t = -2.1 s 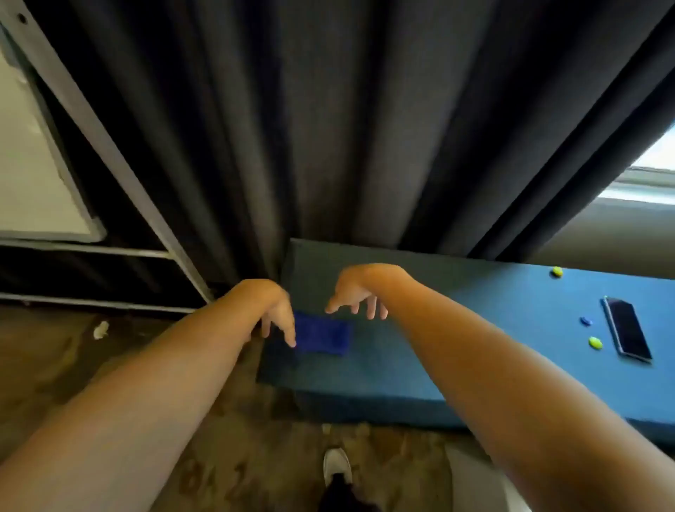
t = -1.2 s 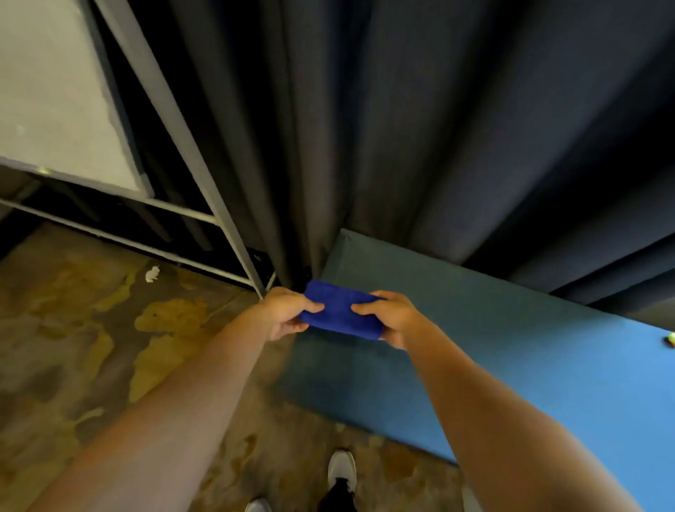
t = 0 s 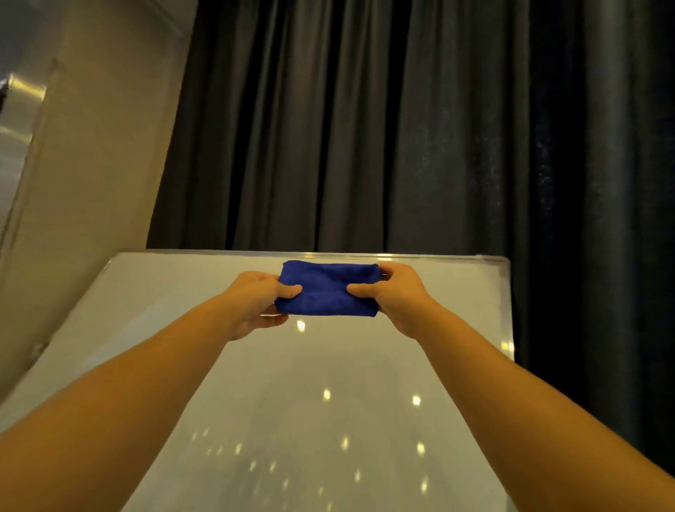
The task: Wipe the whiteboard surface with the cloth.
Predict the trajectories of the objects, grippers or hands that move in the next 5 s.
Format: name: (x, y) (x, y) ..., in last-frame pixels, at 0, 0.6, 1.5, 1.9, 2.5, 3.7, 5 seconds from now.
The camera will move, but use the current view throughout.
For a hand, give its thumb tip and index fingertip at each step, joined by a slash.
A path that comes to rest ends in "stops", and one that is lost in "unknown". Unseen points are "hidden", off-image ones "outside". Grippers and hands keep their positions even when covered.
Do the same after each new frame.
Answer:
blue cloth: (328, 288) (300, 255) (286, 256) (291, 256) (297, 261) (313, 258) (354, 261)
left hand: (300, 287)/(293, 284) (289, 255)/(285, 256) (282, 272)/(281, 248) (285, 280)/(281, 250) (283, 280)/(277, 251) (298, 285)/(290, 257) (327, 283)/(309, 257)
right hand: (347, 286)/(358, 272) (312, 256)/(317, 246) (273, 268)/(287, 251) (275, 265)/(292, 247) (291, 278)/(295, 259) (298, 265)/(315, 250) (343, 270)/(348, 252)

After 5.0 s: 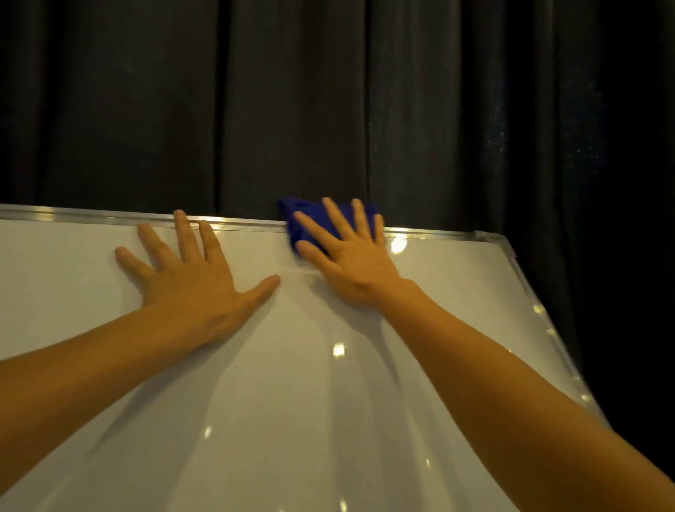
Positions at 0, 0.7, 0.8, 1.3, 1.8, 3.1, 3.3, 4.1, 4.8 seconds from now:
blue cloth: (330, 227) (448, 237) (418, 239) (497, 249) (498, 246) (564, 436) outside outside outside
left hand: (274, 274)/(198, 218) (385, 292)/(313, 236) (387, 288)/(309, 235) (454, 310)/(392, 243) (547, 409)/(505, 312) (530, 413)/(484, 326) (556, 444)/(493, 343) outside outside
right hand: (303, 246)/(302, 209) (415, 242)/(416, 216) (382, 259)/(377, 225) (476, 259)/(485, 233) (474, 249)/(489, 235) (552, 462)/(564, 415) outside outside outside

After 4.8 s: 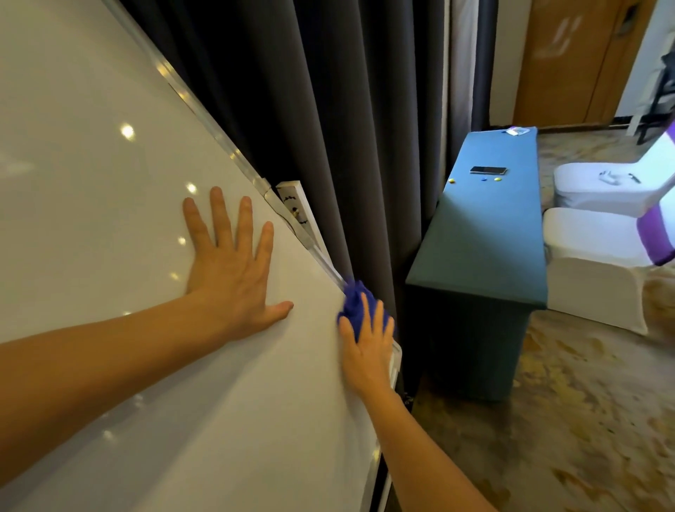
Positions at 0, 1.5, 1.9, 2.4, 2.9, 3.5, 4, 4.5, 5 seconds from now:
blue cloth: (364, 310) (391, 327) (348, 324) (119, 203) (40, 204) (127, 419) (245, 493) (432, 443) (444, 453)
left hand: (298, 297)/(270, 211) (377, 334)/(357, 259) (327, 320)/(290, 255) (247, 390)/(145, 394) (250, 357)/(173, 398) (295, 457)/outside (384, 496)/outside (462, 497)/(418, 454) (488, 469)/(431, 437)
right hand: (341, 319)/(367, 297) (373, 346)/(389, 309) (338, 369)/(326, 315) (139, 264)/(48, 242) (104, 274)/outside (213, 421)/(140, 496) (315, 465)/outside (438, 405)/(450, 453) (448, 406)/(457, 451)

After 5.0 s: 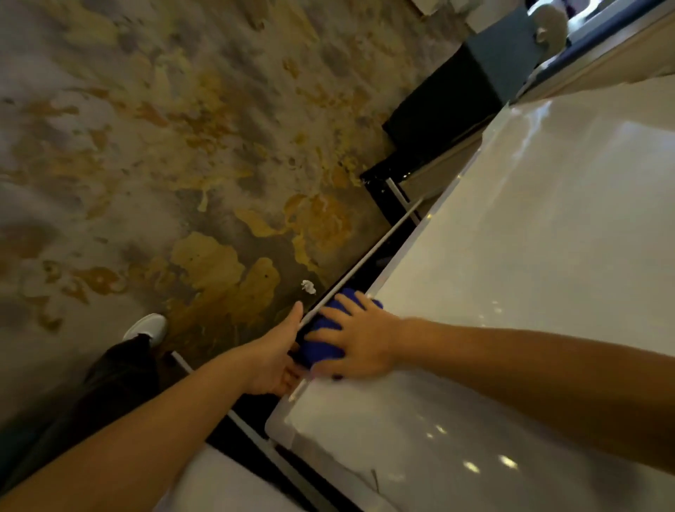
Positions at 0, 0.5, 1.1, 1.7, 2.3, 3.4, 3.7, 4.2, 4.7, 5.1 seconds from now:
blue cloth: (335, 329) (356, 319) (359, 327) (386, 293) (361, 318) (445, 209) (463, 189) (481, 160) (488, 155) (508, 137)
left hand: (304, 303)/(318, 355) (381, 394)/(326, 342) (405, 401)/(327, 357) (408, 410)/(329, 363) (429, 372)/(348, 341) (458, 271)/(411, 253) (480, 217)/(443, 220) (488, 182)/(447, 202) (495, 169)/(478, 177) (479, 146)/(487, 148)
right hand: (311, 367)/(303, 333) (334, 349)/(320, 315) (354, 342)/(337, 318) (366, 315)/(360, 287) (351, 345)/(332, 322) (427, 212)/(423, 210) (450, 193)/(444, 189) (465, 159)/(461, 160) (475, 157)/(470, 154) (502, 138)/(492, 137)

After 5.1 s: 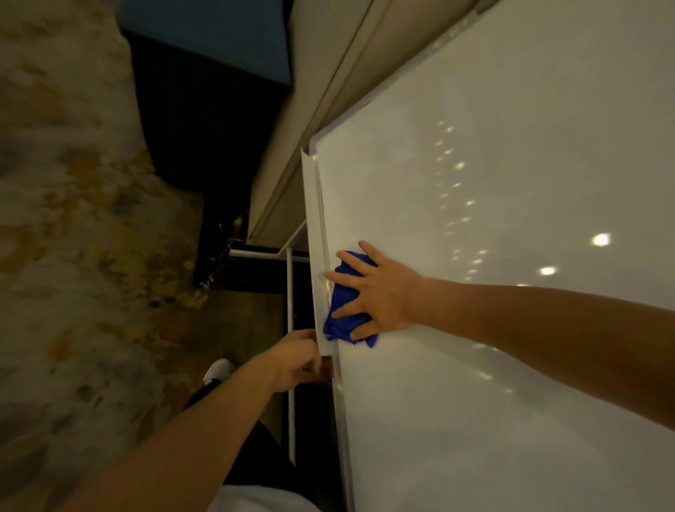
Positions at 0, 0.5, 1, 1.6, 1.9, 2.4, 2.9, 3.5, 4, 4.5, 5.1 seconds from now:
blue cloth: (353, 299) (334, 187) (326, 143) (345, 129) (429, 68) (443, 45) (450, 44) outside outside outside outside
left hand: (321, 368)/(336, 343) (317, 198)/(334, 206) (306, 132)/(332, 155) (333, 117)/(339, 142) (365, 105)/(357, 139) (364, 104)/(350, 132) (395, 82)/(386, 72) (469, 89)/(471, 31) (542, 68)/(525, 9) (640, 25)/outside outside
right hand: (349, 332)/(329, 308) (317, 216)/(308, 184) (316, 156)/(310, 138) (324, 150)/(326, 122) (397, 89)/(415, 59) (397, 60)/(426, 36) (408, 58)/(443, 27) outside outside outside outside

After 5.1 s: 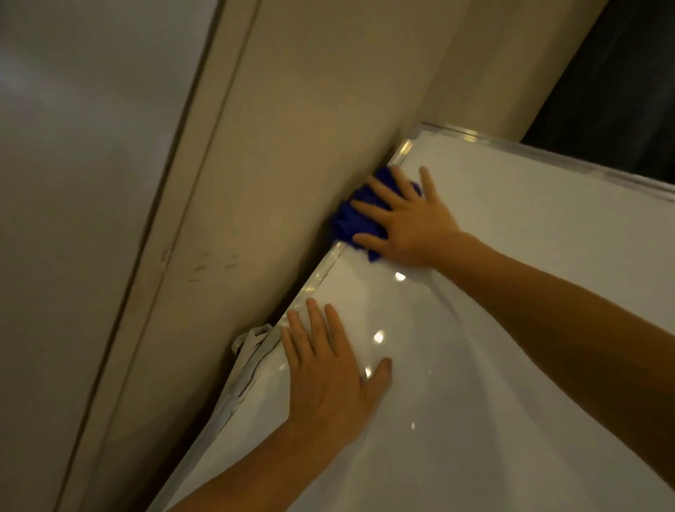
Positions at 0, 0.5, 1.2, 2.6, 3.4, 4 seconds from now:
blue cloth: (373, 212) (406, 163) (472, 135) outside outside outside
left hand: (387, 357)/(321, 303) (393, 306)/(331, 256) (467, 200)/(419, 156) outside outside outside
right hand: (359, 232)/(356, 195) (382, 176)/(387, 149) (448, 137)/(464, 113) outside outside outside

